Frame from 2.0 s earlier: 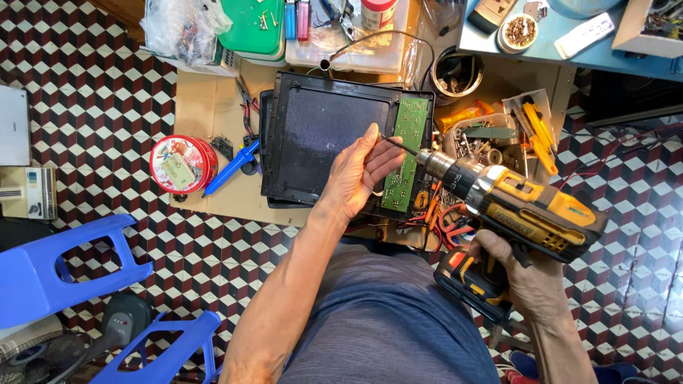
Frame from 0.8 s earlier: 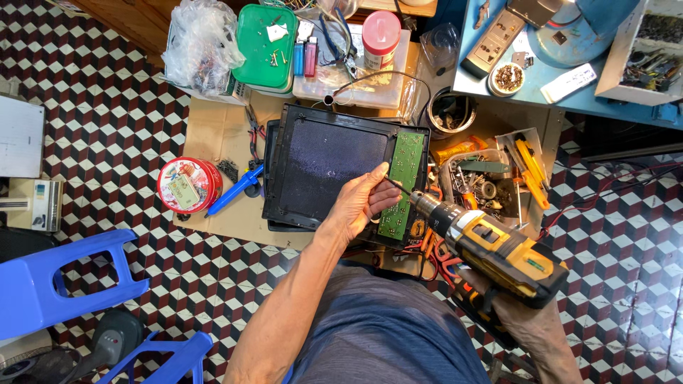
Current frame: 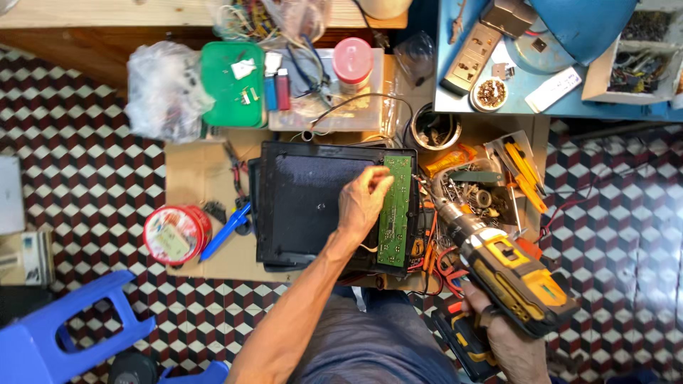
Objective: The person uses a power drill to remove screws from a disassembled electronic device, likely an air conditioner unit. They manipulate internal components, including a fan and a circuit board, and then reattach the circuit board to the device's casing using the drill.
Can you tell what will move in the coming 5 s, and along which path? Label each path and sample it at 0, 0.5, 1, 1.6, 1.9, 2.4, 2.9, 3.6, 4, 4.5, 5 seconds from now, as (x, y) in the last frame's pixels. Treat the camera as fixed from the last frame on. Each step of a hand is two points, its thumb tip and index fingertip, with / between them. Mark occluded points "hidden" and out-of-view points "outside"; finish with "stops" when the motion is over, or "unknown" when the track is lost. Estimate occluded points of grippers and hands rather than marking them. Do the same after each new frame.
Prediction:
yellow and black cordless drill: (510, 275) (483, 259) (474, 240) (469, 216) (467, 218) (455, 214) (448, 207) (433, 195) (426, 175) (430, 174) (427, 167)
left hand: (394, 182)/(390, 174) (391, 175)/(389, 156) (395, 176)/(390, 159) (393, 178)/(386, 163) (392, 180)/(385, 164) (392, 179)/(383, 163) (393, 179)/(385, 164) (395, 184)/(386, 166) stops
right hand: (470, 286)/(473, 276) (444, 267)/(450, 259) (445, 265)/(439, 252) (442, 240)/(441, 227) (440, 238)/(444, 237) (429, 236)/(434, 231) (419, 230)/(431, 218) (414, 219)/(432, 209) (410, 200)/(416, 183) (409, 199)/(421, 184) (406, 192)/(413, 174)

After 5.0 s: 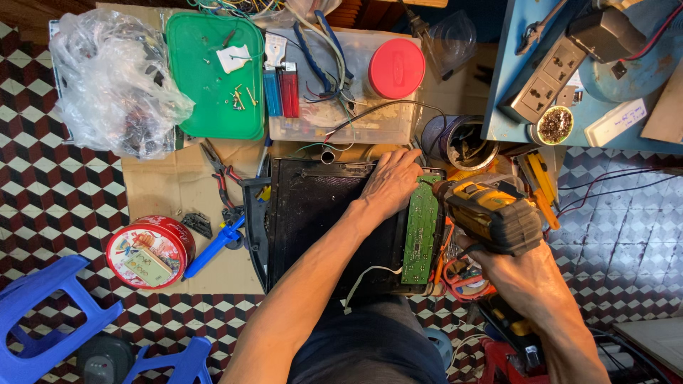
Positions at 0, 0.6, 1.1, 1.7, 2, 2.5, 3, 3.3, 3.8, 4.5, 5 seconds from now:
yellow and black cordless drill: (489, 213) (489, 211) (478, 208) (502, 209) (504, 207) (513, 237) (497, 263) (491, 265) (477, 287) (520, 383) outside
small metal screw: hidden hidden hidden hidden hidden hidden hidden hidden hidden (424, 236) (449, 294)
left hand: (417, 187)/(419, 174) (412, 182)/(417, 175) (412, 184)/(417, 170) (418, 173)/(433, 161) (346, 171)/(343, 158) (204, 104)/(194, 93) (210, 80)/(200, 80) (198, 71)/(194, 72) (189, 38)/(172, 25) (413, 238)/(418, 226) (436, 300)/(441, 284)
right hand: (464, 244)/(468, 215) (463, 241)/(471, 215) (456, 235)/(464, 208) (467, 237)/(476, 215) (469, 235)/(475, 215) (473, 258)/(499, 228) (456, 272)/(475, 248) (450, 274)/(466, 252) (441, 270)/(453, 252) (475, 378)/(474, 371) outside

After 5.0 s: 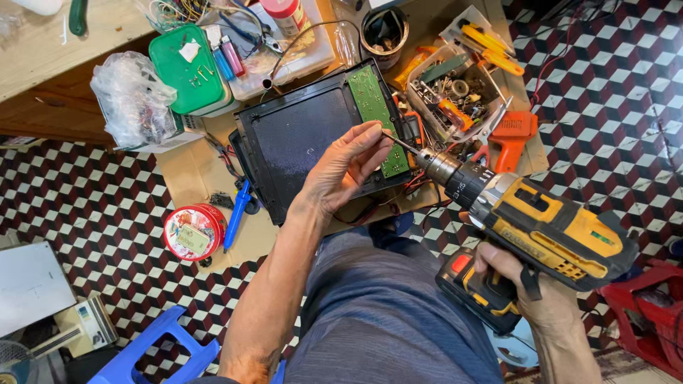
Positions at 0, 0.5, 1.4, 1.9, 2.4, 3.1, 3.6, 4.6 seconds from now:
yellow and black cordless drill: (539, 226) (512, 273) (453, 287) (423, 295) (419, 304) (446, 299) (447, 294) (448, 285)
small metal screw: (382, 131) (366, 150) (349, 162) (356, 165) (372, 190) hidden hidden hidden
left hand: (368, 135)/(374, 128) (354, 159)/(362, 139) (337, 161)/(352, 144) (346, 169)/(356, 155) (364, 185)/(376, 185) (373, 189)/(393, 149) (360, 176)/(399, 141) (371, 173)/(398, 135)
right hand: (485, 245)/(485, 235) (457, 285)/(453, 262) (407, 291)/(408, 291) (401, 297)/(406, 291) (389, 308)/(399, 296) (412, 298)/(419, 289) (414, 293)/(422, 286) (412, 285)/(421, 275)

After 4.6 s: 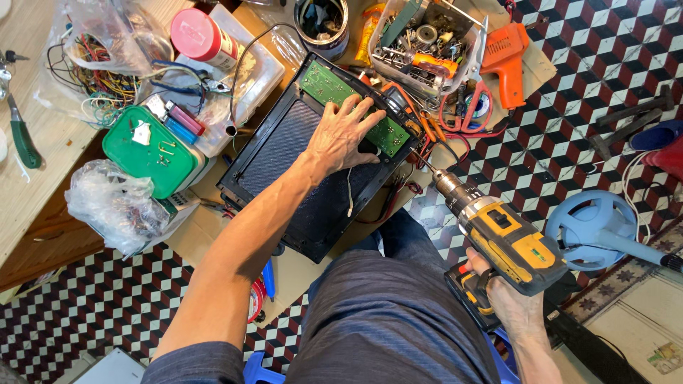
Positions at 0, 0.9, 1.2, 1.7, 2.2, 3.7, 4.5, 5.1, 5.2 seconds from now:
yellow and black cordless drill: (506, 239) (473, 212) (478, 210) (488, 214) (512, 184) (507, 78) (507, 73) (510, 82) (507, 79)
left hand: (374, 162)/(382, 112) (372, 163)/(383, 109) (371, 165)/(374, 109) (394, 171)/(381, 126) (384, 188)/(373, 175) (416, 145)/(374, 154) (412, 145)/(370, 154) stops
right hand: (469, 255)/(473, 241) (454, 238)/(449, 225) (457, 239)/(457, 223) (463, 240)/(468, 228) (481, 210)/(483, 199) (504, 114)/(491, 98) (513, 114)/(503, 100) (520, 118)/(502, 105) (518, 116)/(502, 101)

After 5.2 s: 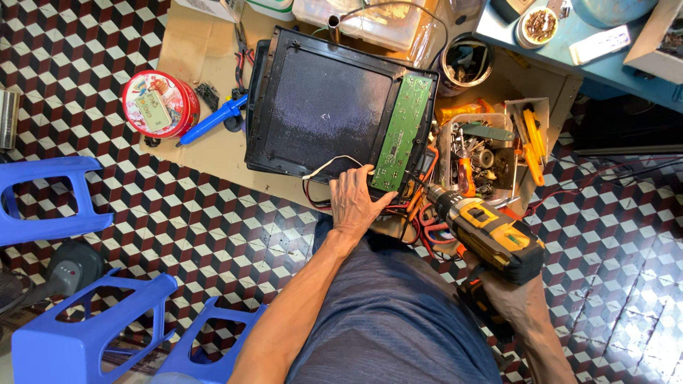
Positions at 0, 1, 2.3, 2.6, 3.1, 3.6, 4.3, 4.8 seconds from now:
yellow and black cordless drill: (491, 233) (491, 219) (495, 215) (501, 209) (508, 204) (508, 205) (481, 215) (452, 223)
black cover panel with green circuit board: (340, 115) (340, 115) (340, 115) (340, 115) (333, 123) (337, 126) (309, 133) (315, 140)
left hand: (394, 193)/(370, 167) (396, 195)/(376, 167) (400, 188)/(375, 169) (375, 191)/(358, 181) (328, 185)/(329, 180) (324, 184)/(328, 182) (271, 186)/(277, 181) (258, 170)/(263, 164)
right hand: (469, 258)/(472, 239) (470, 244)/(477, 226) (464, 236)/(473, 221) (471, 236)/(480, 217) (476, 227)/(484, 209) (477, 227)/(486, 211) (446, 226)/(456, 213) (419, 236)/(424, 226)

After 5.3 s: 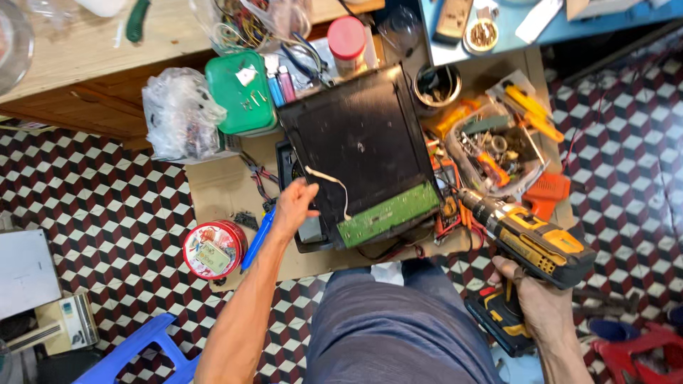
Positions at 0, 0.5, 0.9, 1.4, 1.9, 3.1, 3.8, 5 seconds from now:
yellow and black cordless drill: (530, 239) (520, 247) (529, 242) (520, 242) (524, 241) (511, 244) (473, 240) (449, 233)
black cover panel with green circuit board: (363, 158) (364, 139) (372, 128) (372, 128) (372, 128) (366, 138) (367, 141) (367, 148)
left hand: (314, 188)/(311, 180) (319, 169)/(314, 164) (385, 200)/(383, 184) (410, 208)/(410, 175) (409, 205)/(410, 171) (338, 223)/(327, 214) (359, 228)/(335, 205) (364, 232)/(362, 225)
right hand: (499, 261)/(499, 249) (486, 263)/(490, 248) (493, 254)/(497, 245) (497, 257)/(495, 248) (496, 255)/(495, 250) (480, 260)/(482, 251) (450, 263)/(450, 251) (427, 254)/(428, 245)

